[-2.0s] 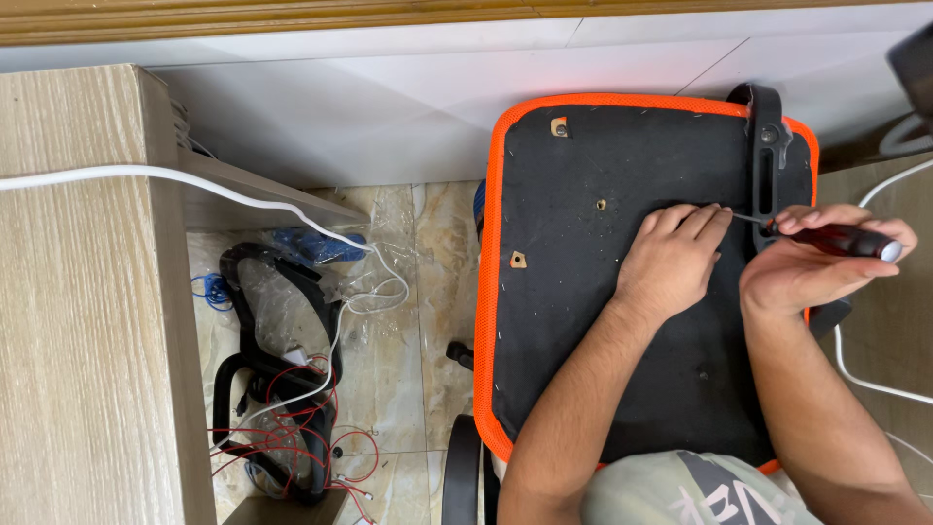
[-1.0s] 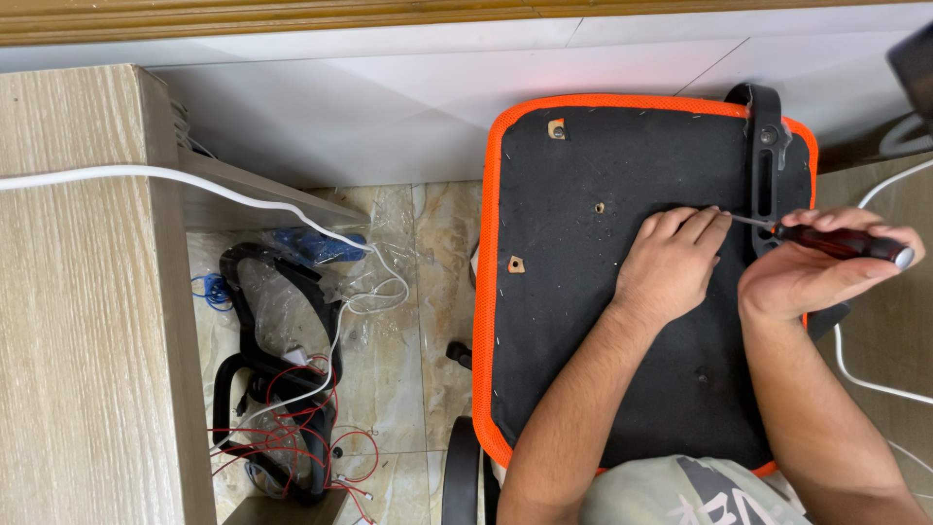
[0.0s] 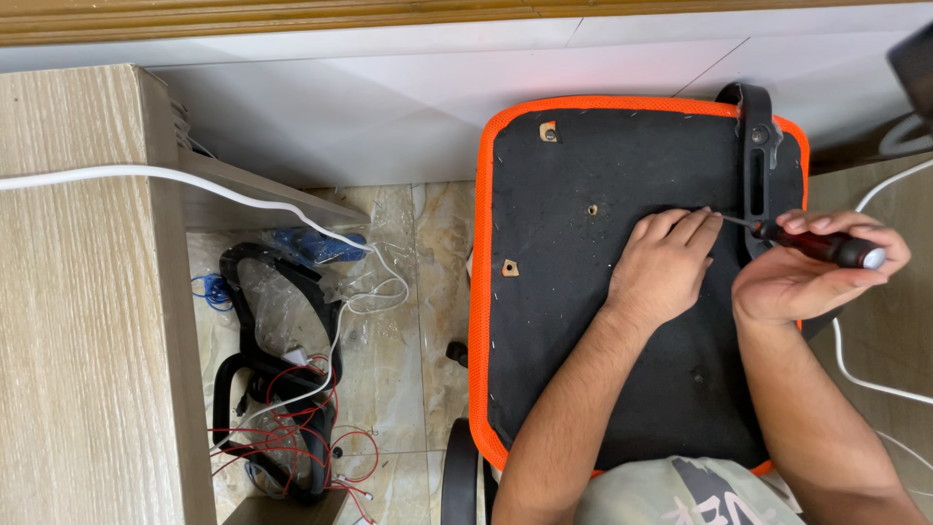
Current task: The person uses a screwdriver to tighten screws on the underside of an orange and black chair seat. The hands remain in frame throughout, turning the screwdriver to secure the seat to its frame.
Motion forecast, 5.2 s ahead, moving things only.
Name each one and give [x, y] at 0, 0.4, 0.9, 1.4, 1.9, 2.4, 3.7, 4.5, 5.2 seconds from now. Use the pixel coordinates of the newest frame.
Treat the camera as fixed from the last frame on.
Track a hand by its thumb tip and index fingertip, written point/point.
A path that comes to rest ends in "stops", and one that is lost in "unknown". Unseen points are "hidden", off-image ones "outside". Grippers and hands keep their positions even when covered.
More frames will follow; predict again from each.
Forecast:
right hand: [872, 279]/[852, 237] [868, 276]/[858, 237] [875, 268]/[879, 233] [847, 263]/[863, 228] [802, 252]/[838, 224] [792, 236]/[829, 218] [776, 230]/[843, 220] [773, 219]/[831, 213] [770, 218]/[823, 207]

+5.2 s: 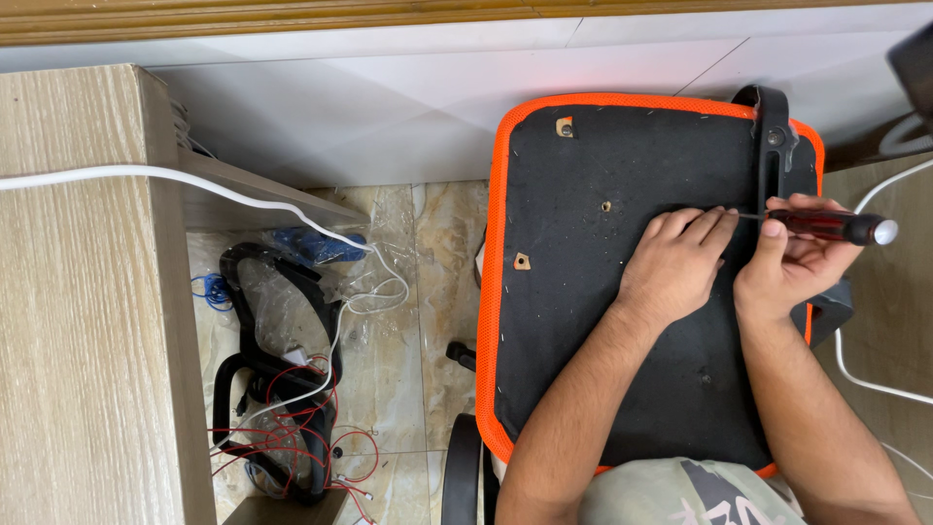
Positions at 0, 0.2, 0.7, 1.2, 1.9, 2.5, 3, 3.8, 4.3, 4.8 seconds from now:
red and black screwdriver: [819, 225] [816, 223] [813, 223] [812, 219] [796, 223] [806, 224] [813, 222] [819, 222] [825, 222] [838, 227]
right hand: [774, 218]/[827, 208] [767, 219]/[823, 216] [764, 212]/[816, 208] [769, 217]/[812, 207] [756, 221]/[801, 206] [776, 223]/[809, 210] [781, 217]/[813, 205] [769, 220]/[821, 213] [766, 218]/[820, 208] [794, 219]/[853, 216]

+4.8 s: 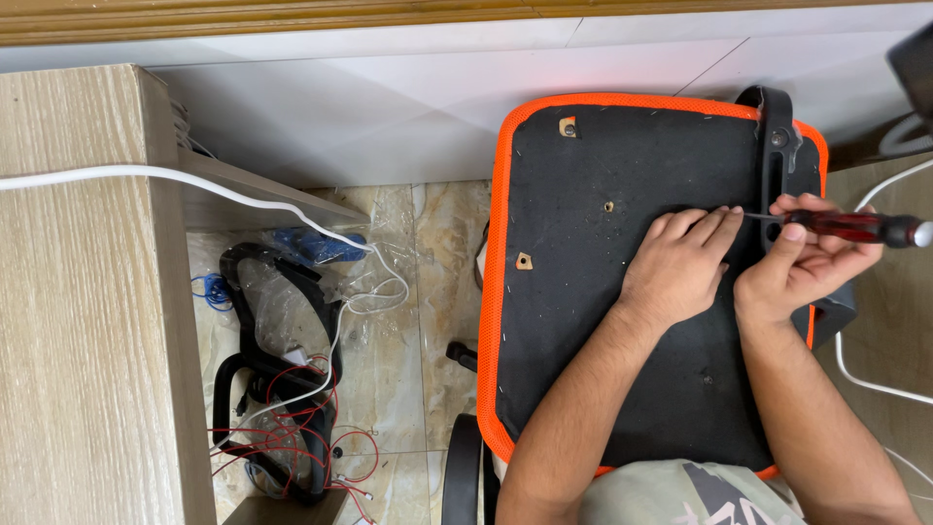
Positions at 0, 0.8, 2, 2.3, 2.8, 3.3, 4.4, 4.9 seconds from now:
right hand: [796, 219]/[855, 216] [794, 233]/[856, 225] [800, 225]/[850, 221] [797, 221]/[857, 224] [789, 221]/[834, 214] [796, 225]/[852, 218] [806, 236]/[859, 214] [810, 239]/[858, 217]

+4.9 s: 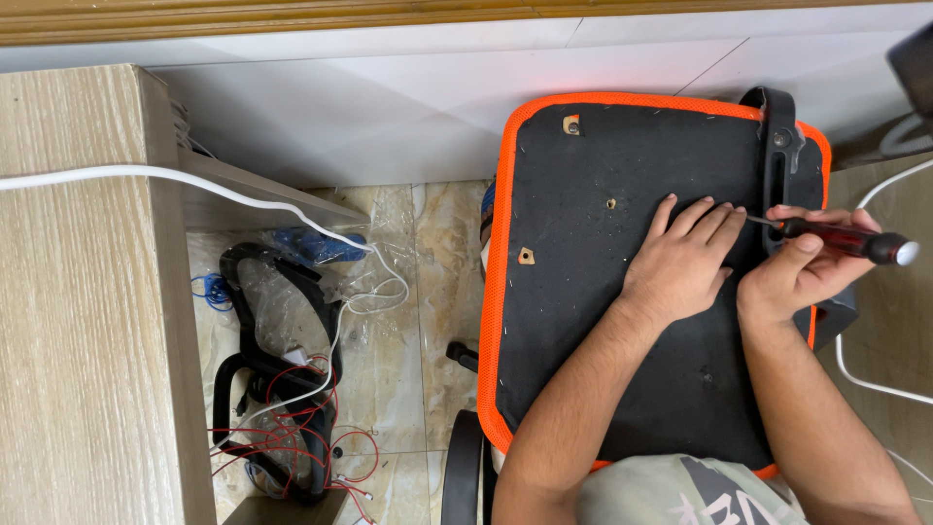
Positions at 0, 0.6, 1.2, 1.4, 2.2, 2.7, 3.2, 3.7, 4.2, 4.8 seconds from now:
red and black screwdriver: [834, 238] [829, 256] [835, 266] [841, 270] [840, 247] [844, 233] [836, 229] [836, 228] [836, 238] [807, 265]
left hand: [729, 273]/[740, 211] [730, 272]/[741, 212] [728, 269]/[737, 214] [733, 269]/[743, 214] [733, 267]/[742, 211] [729, 267]/[737, 207] [717, 242]/[717, 207] [715, 232]/[724, 220] [721, 230]/[722, 214] [709, 239]/[727, 219]
right hand: [811, 238]/[859, 216] [846, 285]/[850, 228] [859, 305]/[852, 246] [864, 321]/[858, 252] [846, 269]/[861, 229] [833, 243]/[896, 209] [832, 235]/[883, 206] [841, 239]/[878, 216] [855, 271]/[854, 224] [830, 333]/[816, 249]

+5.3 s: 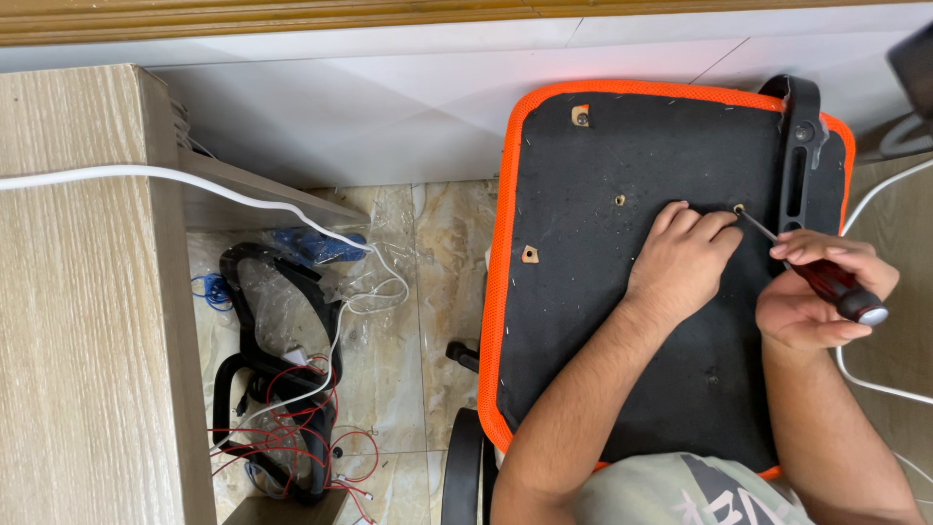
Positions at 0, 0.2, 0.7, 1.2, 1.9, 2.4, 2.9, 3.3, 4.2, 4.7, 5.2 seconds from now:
red and black screwdriver: [819, 273] [830, 267] [837, 256] [842, 251] [836, 249] [836, 246] [836, 245] [841, 238] [844, 231] [848, 241] [848, 247]
left hand: [717, 248]/[735, 232] [742, 251]/[737, 236] [729, 248]/[746, 230] [731, 246]/[744, 225] [724, 253]/[742, 230] stops
right hand: [861, 337]/[838, 261] [867, 325]/[865, 258] [844, 291]/[848, 230] [850, 280]/[851, 228] [822, 260]/[871, 236] [812, 253]/[866, 229] [802, 240]/[852, 232] [814, 244]/[858, 220] [822, 236]/[855, 216] [841, 250]/[871, 226] [844, 261]/[868, 229]

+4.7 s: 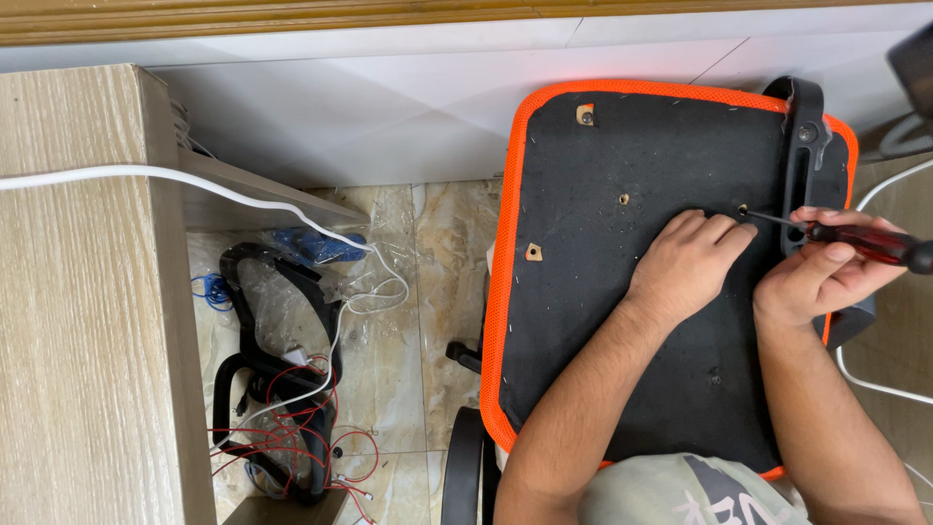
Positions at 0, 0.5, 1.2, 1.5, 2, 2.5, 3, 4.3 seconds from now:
red and black screwdriver: [848, 239] [849, 245] [849, 265] [847, 267] [852, 255] [852, 253] [843, 248] [845, 247]
left hand: [729, 247]/[751, 227] [724, 246]/[747, 225] [727, 247]/[749, 222] [725, 248]/[749, 218] [724, 245]/[745, 220] [730, 252]/[741, 236] [729, 254]/[737, 252] [724, 256]/[743, 240]
right hand: [842, 249]/[872, 225] [845, 260]/[869, 228] [840, 277]/[862, 239] [822, 276]/[845, 234] [831, 259]/[847, 230] [830, 255]/[848, 228] [810, 248]/[834, 223] [824, 244]/[839, 217]

